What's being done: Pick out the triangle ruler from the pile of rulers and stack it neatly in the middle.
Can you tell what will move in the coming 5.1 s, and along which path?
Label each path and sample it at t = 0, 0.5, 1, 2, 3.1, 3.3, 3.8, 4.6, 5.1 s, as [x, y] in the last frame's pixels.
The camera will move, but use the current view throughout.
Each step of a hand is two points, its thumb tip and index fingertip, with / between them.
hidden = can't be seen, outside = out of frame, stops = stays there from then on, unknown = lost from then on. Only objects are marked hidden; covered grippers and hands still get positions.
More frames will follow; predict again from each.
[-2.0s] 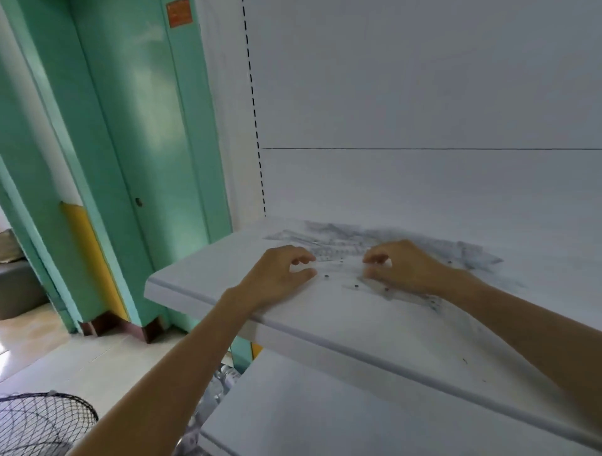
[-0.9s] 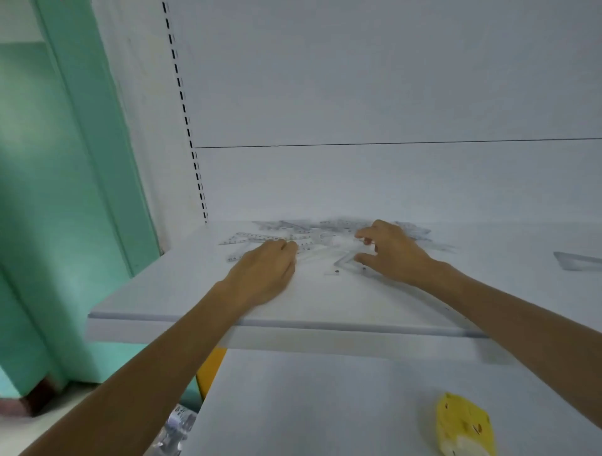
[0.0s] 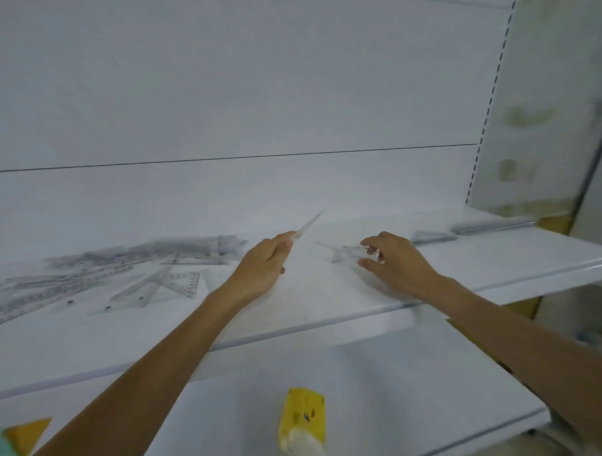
clear narrow triangle ruler: [301, 231] [431, 243] [447, 229] [437, 229] [361, 244] [362, 248] [362, 249] hidden hidden
clear straight ruler: [346, 250] [476, 248] [479, 223] [480, 224] hidden hidden hidden hidden hidden
left hand: [289, 236]/[300, 227] [434, 250]/[422, 242] [450, 230]/[438, 223] [442, 230]/[428, 225] [362, 244]/[358, 234] [363, 249]/[360, 239] [365, 250]/[358, 238] [164, 297]/[176, 296] [121, 297]/[117, 290]
right hand: [357, 257]/[358, 240] [482, 253]/[484, 242] [491, 231]/[490, 218] [494, 228]/[481, 220] [406, 262]/[396, 257] [406, 263]/[400, 258] [406, 264]/[398, 259] [231, 239]/[222, 236] [179, 271]/[179, 265]

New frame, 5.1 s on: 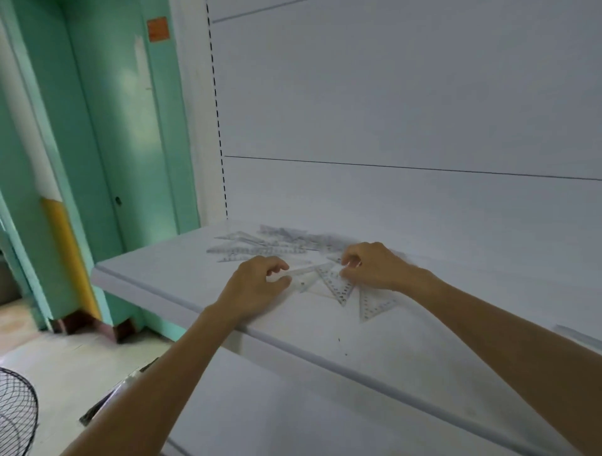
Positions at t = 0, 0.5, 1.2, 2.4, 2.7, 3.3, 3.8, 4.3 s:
clear narrow triangle ruler: [303, 271] [301, 269] [282, 276] [509, 303] outside outside outside outside
clear isosceles triangle ruler: [339, 283] [333, 282] [327, 266] outside outside outside outside outside
left hand: [289, 276]/[288, 269] [300, 281]/[294, 261] [266, 266]/[266, 266] [500, 306]/[491, 293] outside outside outside/[591, 313] outside/[595, 324]
right hand: [339, 272]/[341, 265] [317, 281]/[328, 271] [321, 260]/[318, 256] outside outside outside outside outside

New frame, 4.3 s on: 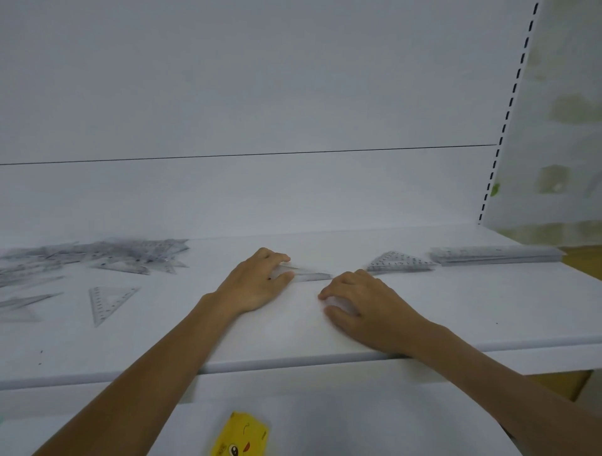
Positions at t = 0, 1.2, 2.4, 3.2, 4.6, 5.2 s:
clear straight ruler: hidden hidden outside outside outside [77, 272]
clear straight ruler: hidden hidden outside outside outside [196, 275]
left hand: [291, 270]/[291, 256] [10, 321]/[20, 298] outside outside outside [49, 290]/[66, 274]
right hand: [324, 301]/[313, 292] [116, 249]/[106, 232] outside outside outside [165, 280]/[186, 286]

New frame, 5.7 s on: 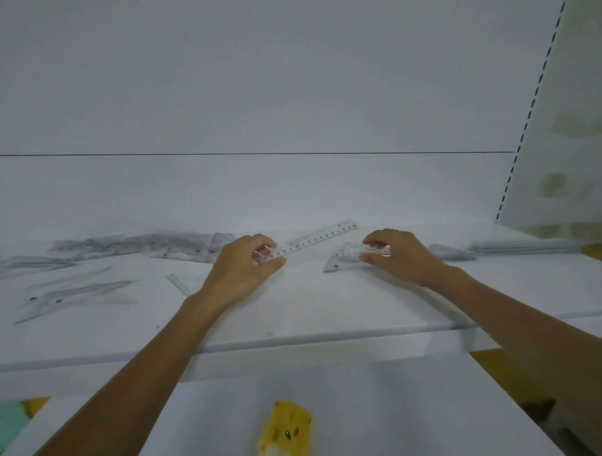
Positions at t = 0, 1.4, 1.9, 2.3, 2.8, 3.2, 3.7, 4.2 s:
clear straight ruler: [309, 240] [537, 205] [566, 226] [567, 235] [568, 239] hidden hidden hidden
clear straight ruler: [365, 250] [516, 246] hidden hidden hidden hidden hidden hidden
left hand: [284, 259]/[278, 250] [492, 219]/[484, 209] [518, 237]/[509, 230] [515, 243]/[509, 239] [468, 239]/[462, 227] [230, 289]/[228, 272] [45, 321]/[52, 305] [66, 293]/[55, 273]
right hand: [360, 255]/[363, 242] [560, 254]/[548, 245] [561, 259]/[545, 256] [560, 259]/[544, 256] [514, 234]/[503, 231] [296, 248]/[284, 246] [152, 267]/[149, 257] [114, 264]/[115, 256]

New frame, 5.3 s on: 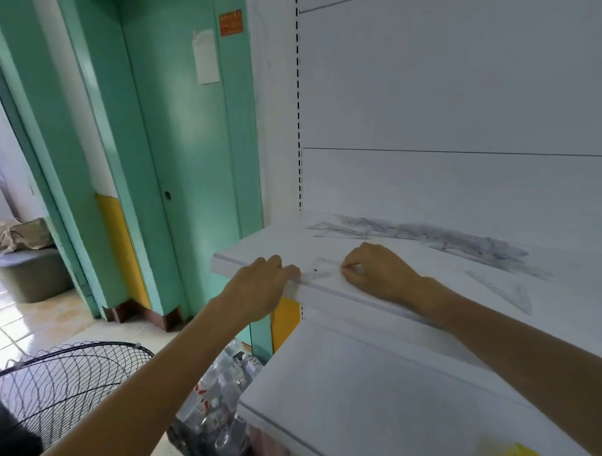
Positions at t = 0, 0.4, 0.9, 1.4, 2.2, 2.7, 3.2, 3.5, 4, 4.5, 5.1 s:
clear narrow triangle ruler: [303, 276] [287, 260] [443, 283] outside outside outside outside outside outside hidden hidden
clear narrow triangle ruler: [329, 269] [331, 295] [529, 295] outside outside outside outside hidden hidden hidden hidden
left hand: [278, 282]/[298, 263] [277, 270]/[289, 251] [442, 293]/[438, 274] outside outside outside outside outside outside outside/[596, 279] [372, 247]/[372, 237]
right hand: [344, 265]/[343, 269] [338, 293]/[353, 287] [577, 290]/[568, 299] outside outside outside outside outside outside outside [480, 237]/[476, 220]

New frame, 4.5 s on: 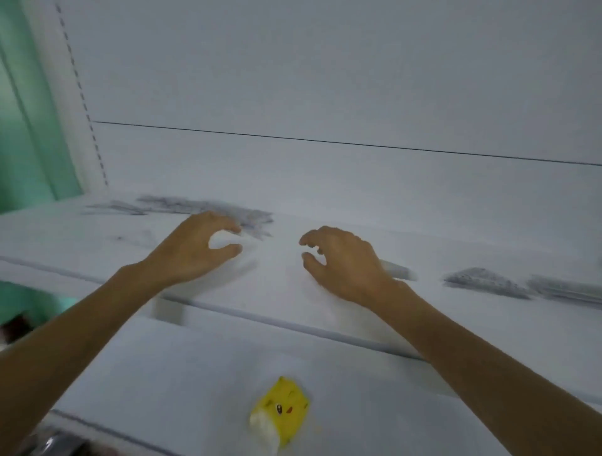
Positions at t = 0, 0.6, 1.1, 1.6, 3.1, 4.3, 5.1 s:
clear narrow triangle ruler: hidden hidden [129, 213] [127, 222] [357, 260] [528, 284] [479, 239]
clear straight ruler: hidden hidden hidden [194, 213] [410, 242] [590, 283] [598, 291]
left hand: [240, 246]/[242, 233] [111, 219]/[117, 210] [130, 209]/[140, 204] [126, 222]/[107, 224] [354, 268]/[354, 254] [544, 293]/[509, 276] [482, 251]/[473, 229]
right hand: [301, 247]/[297, 235] [218, 207]/[223, 193] [214, 213]/[226, 211] [194, 215]/[191, 215] [433, 262]/[445, 259] outside outside/[596, 266]

